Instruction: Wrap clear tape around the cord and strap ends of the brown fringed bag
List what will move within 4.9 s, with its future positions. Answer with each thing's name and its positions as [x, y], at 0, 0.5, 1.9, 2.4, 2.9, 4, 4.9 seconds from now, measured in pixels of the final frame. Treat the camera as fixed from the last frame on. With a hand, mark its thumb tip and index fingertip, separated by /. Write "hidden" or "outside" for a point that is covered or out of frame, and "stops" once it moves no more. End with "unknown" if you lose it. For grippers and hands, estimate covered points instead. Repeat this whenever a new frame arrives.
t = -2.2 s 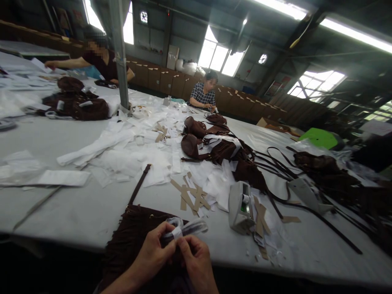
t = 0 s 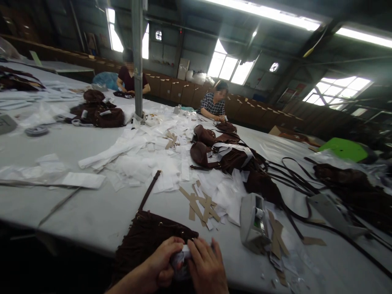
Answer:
brown fringed bag: [150, 247] [150, 247] [184, 235] [173, 232] [177, 240] [165, 255] [170, 255]
coiled strap in plastic wrap: [183, 261] [231, 246] [238, 252] stops
short brown strap with buckle: [149, 190] [149, 190] [162, 183] [149, 202] [167, 221] [177, 218] [185, 218]
translucent plastic sleeve: hidden hidden hidden hidden [234, 223] [190, 228] [203, 215]
left hand: [183, 241]/[184, 243] [152, 195]/[147, 186] [176, 191]/[174, 190] [164, 201]/[159, 202] [176, 222]/[176, 229] [193, 220]/[182, 227] [192, 215]/[182, 232]
right hand: [194, 255]/[188, 241] [238, 246]/[238, 244] [238, 214]/[234, 219] [238, 214]/[235, 216] [236, 212]/[232, 215] [195, 220]/[190, 233] [214, 215]/[211, 215]

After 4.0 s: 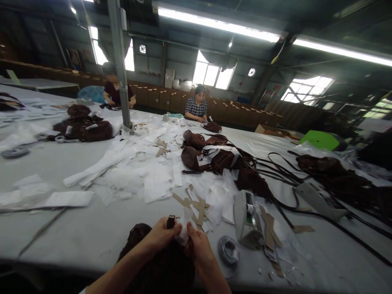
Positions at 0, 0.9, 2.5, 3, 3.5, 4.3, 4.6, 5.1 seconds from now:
brown fringed bag: [158, 263] [163, 261] [162, 250] [155, 244] [150, 246] [142, 246] [141, 245] [139, 243]
short brown strap with buckle: [170, 224] [178, 223] [181, 208] [179, 202] [178, 203] [176, 196] [173, 196] [168, 194]
translucent plastic sleeve: [183, 232] [195, 216] [187, 205] [183, 199] [178, 201] [176, 192] [173, 192] [168, 189]
left hand: [185, 223]/[175, 232] [183, 217]/[175, 236] [178, 213]/[179, 194] [178, 208]/[175, 197] [176, 212]/[175, 198] [168, 200]/[168, 193] [165, 197]/[165, 192] [159, 199]/[163, 196]
right hand: [187, 223]/[184, 237] [204, 215]/[202, 216] [193, 202]/[186, 208] [190, 194]/[182, 199] [183, 201]/[179, 209] [176, 198]/[175, 200] [172, 199]/[172, 206] [166, 197]/[165, 202]

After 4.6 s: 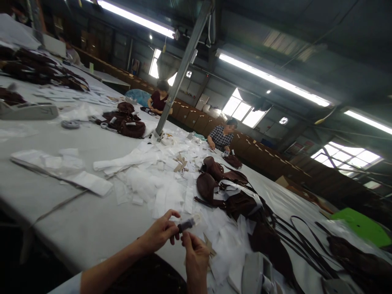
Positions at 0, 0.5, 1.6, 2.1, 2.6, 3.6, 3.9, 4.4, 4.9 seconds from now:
brown fringed bag: [146, 276] [142, 272] [141, 277] [137, 285] [139, 290] [128, 292] outside outside outside
short brown strap with buckle: [184, 226] [178, 220] [162, 225] [161, 231] [164, 238] [153, 240] [152, 245] [152, 247] [157, 263]
translucent plastic sleeve: [187, 223] [182, 216] [178, 220] [173, 232] [173, 236] [161, 238] [157, 238] [156, 241] [161, 257]
left hand: [180, 226]/[179, 219] [171, 224]/[174, 222] [156, 229]/[150, 237] [158, 234]/[157, 239] [164, 240]/[169, 240] [139, 246]/[144, 247] [148, 259]/[149, 253] [144, 266]/[147, 250] [150, 270]/[153, 268]
right hand: [185, 231]/[181, 238] [179, 224]/[175, 229] [173, 222]/[171, 227] [169, 234]/[167, 238] [171, 239]/[173, 241] [169, 236]/[166, 234] [153, 253]/[146, 252] [144, 265]/[135, 267] [174, 246]/[163, 251]

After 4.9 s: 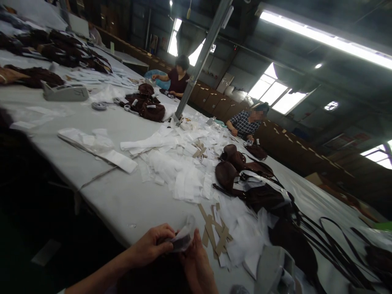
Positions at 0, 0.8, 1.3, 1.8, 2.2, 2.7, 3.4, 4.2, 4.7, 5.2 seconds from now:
brown fringed bag: [159, 276] [163, 275] [179, 274] [180, 281] [187, 283] [195, 287] [179, 281] [168, 268] [170, 270] [172, 275]
short brown strap with buckle: [180, 241] [197, 235] [196, 242] [202, 252] [209, 260] [229, 255] [212, 248] [200, 237] [196, 237] [194, 237]
translucent plastic sleeve: [183, 236] [197, 235] [196, 242] [202, 252] [209, 260] [229, 255] [212, 248] [200, 237] [196, 237] [194, 237]
left hand: [175, 246]/[177, 244] [171, 233]/[165, 240] [165, 244]/[159, 252] [167, 239]/[165, 241] [184, 253]/[180, 260] [218, 252]/[219, 243] [208, 254]/[196, 255] [196, 239]/[183, 242] [197, 231]/[189, 236] [199, 234]/[196, 234]
right hand: [196, 229]/[185, 231] [198, 228]/[195, 225] [214, 234]/[214, 224] [243, 245]/[231, 236] [256, 257]/[242, 248] [247, 249]/[232, 244] [218, 252]/[215, 239] [202, 237]/[204, 232] [195, 236]/[197, 235] [191, 240]/[195, 239]

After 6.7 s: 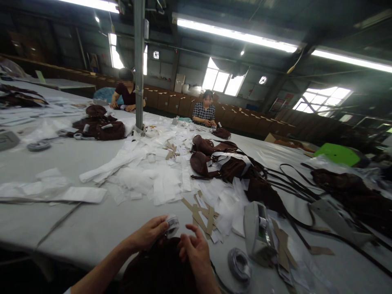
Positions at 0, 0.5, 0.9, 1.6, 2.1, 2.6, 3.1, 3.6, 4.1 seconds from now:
brown fringed bag: [160, 270] [161, 280] [163, 276] [170, 265] [170, 266] [165, 270] [165, 277] [164, 271] [163, 273]
short brown strap with buckle: [171, 225] [167, 251] [170, 249] [171, 235] [169, 227] [171, 226] [171, 231] [168, 221] [173, 226]
translucent plastic sleeve: [171, 225] hidden hidden [171, 235] [169, 227] [171, 226] [171, 231] [168, 221] [173, 226]
brown cardboard strip: hidden hidden [212, 217] [212, 217] [212, 216] [191, 223] [184, 227] [179, 230] [179, 236]
left hand: [172, 223]/[173, 231] [174, 243]/[174, 252] [173, 243]/[170, 254] [171, 231]/[169, 239] [170, 221]/[170, 229] [170, 222]/[174, 228] [168, 228]/[175, 230] [166, 217]/[169, 224] [171, 226]/[168, 227]
right hand: [180, 233]/[183, 224] [174, 250]/[165, 236] [173, 253]/[166, 238] [205, 217]/[202, 221] [210, 217]/[211, 220] [185, 228]/[184, 220] [174, 223]/[170, 229] [180, 229]/[178, 242] [176, 231]/[172, 240]

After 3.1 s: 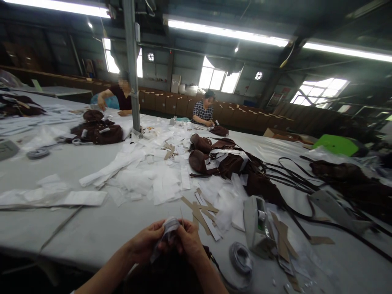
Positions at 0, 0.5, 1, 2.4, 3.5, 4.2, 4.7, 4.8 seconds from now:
brown fringed bag: [165, 273] [165, 267] [164, 269] [161, 274] [163, 284] [166, 291] [161, 293] outside
short brown strap with buckle: [171, 229] [167, 219] [172, 223] [178, 235] [182, 245] [188, 255] [182, 250] [183, 255]
translucent plastic sleeve: [171, 229] [167, 219] [172, 223] [178, 235] [182, 245] [188, 255] [182, 250] [183, 255]
brown cardboard strip: [181, 223] [177, 225] [176, 231] hidden hidden [184, 238] [182, 282] [185, 289]
left hand: [167, 225]/[174, 227] [165, 215]/[169, 222] [170, 223]/[167, 225] [174, 236]/[171, 236] [177, 249]/[175, 247] [180, 257]/[177, 254] [178, 253]/[175, 250] [178, 256]/[175, 254]
right hand: [173, 220]/[170, 227] [179, 226]/[178, 239] [175, 228]/[172, 237] [180, 232]/[182, 243] [182, 248]/[180, 254] [184, 242]/[185, 245] [182, 254]/[181, 249] [182, 256]/[181, 259]

